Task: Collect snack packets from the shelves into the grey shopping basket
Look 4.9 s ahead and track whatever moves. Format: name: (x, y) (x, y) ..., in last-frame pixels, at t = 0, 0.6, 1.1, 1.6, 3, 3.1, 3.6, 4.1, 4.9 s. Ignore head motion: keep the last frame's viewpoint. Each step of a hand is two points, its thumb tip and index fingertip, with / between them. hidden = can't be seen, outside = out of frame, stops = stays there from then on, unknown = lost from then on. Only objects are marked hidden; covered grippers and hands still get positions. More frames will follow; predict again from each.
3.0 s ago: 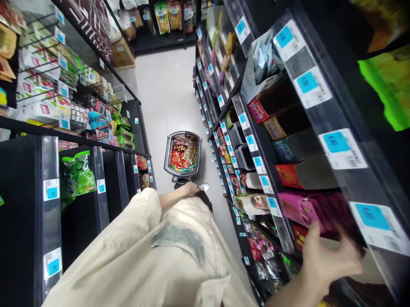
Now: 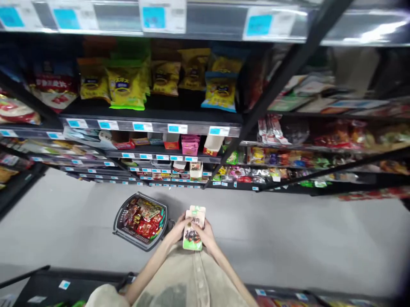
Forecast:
green and white snack packets: (193, 229) (236, 256) (249, 267) (251, 277) (213, 228) (210, 219) (192, 192) (197, 183) (190, 170)
left hand: (192, 218)/(193, 210) (220, 258)/(213, 234) (229, 264)/(219, 242) (241, 266)/(229, 248) unknown
right hand: (192, 223)/(194, 218) (232, 246)/(227, 239) (250, 254)/(244, 247) unknown

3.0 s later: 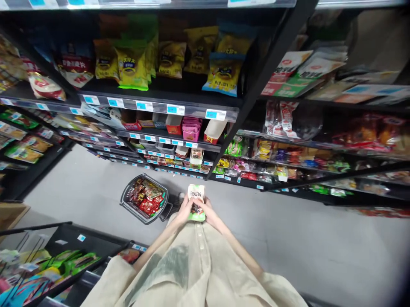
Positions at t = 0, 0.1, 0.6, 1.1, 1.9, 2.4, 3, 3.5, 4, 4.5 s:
green and white snack packets: (196, 203) (196, 197) (186, 174) (193, 169) (192, 157) (194, 160) stops
right hand: (194, 200)/(195, 195) (193, 197)/(195, 191) (182, 181)/(185, 177) (193, 172)/(191, 169) (198, 157)/(196, 155) (200, 160)/(197, 159) (200, 157)/(200, 155) (201, 158)/(201, 156) unknown

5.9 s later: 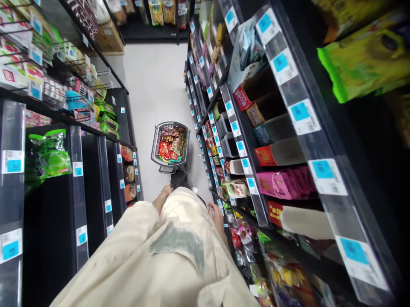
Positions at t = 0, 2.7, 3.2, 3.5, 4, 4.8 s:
cream snack packets with black lettering: hidden (171, 142) (178, 157) (183, 187) (187, 215) (172, 171)
right hand: (210, 206)/(207, 204) (194, 185)/(192, 188) (178, 157)/(181, 157) (183, 189)/(187, 186) (189, 220)/(193, 215) (176, 179)/(183, 179)

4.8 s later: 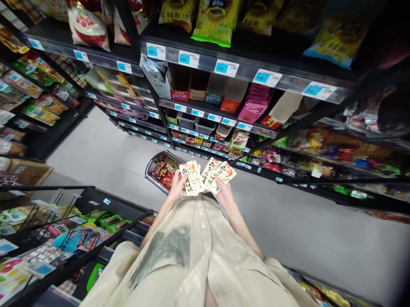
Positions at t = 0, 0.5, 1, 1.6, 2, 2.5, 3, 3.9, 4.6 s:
cream snack packets with black lettering: (206, 177) (201, 181) (178, 181) (189, 180) (190, 175) (185, 179) (179, 174) (190, 197) (196, 194)
left hand: (188, 174)/(186, 170) (186, 175)/(189, 175) (178, 177)/(173, 166) (185, 173)/(182, 163) (190, 175)/(186, 164) (190, 184)/(188, 172) (192, 174)/(178, 166) (189, 196)/(196, 191) (200, 187)/(203, 197)
right hand: (216, 177)/(216, 172) (208, 183)/(209, 180) (221, 181)/(225, 179) (189, 182)/(195, 176) (184, 187)/(194, 174) (184, 187)/(194, 169) (209, 172)/(202, 167) (202, 196)/(194, 167) (201, 196)/(199, 190)

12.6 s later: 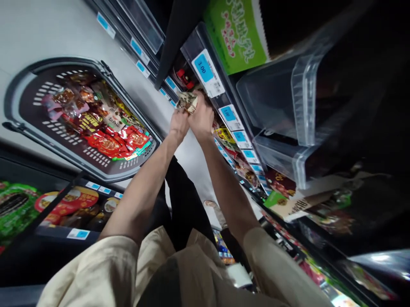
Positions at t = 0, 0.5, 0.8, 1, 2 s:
grey shopping basket: (86, 119) (86, 119) (86, 119) (86, 119) (94, 127)
left hand: (190, 119)/(194, 116) (192, 120)/(194, 119) (192, 123)/(196, 121) (190, 121)/(195, 119) (162, 138)/(151, 137)

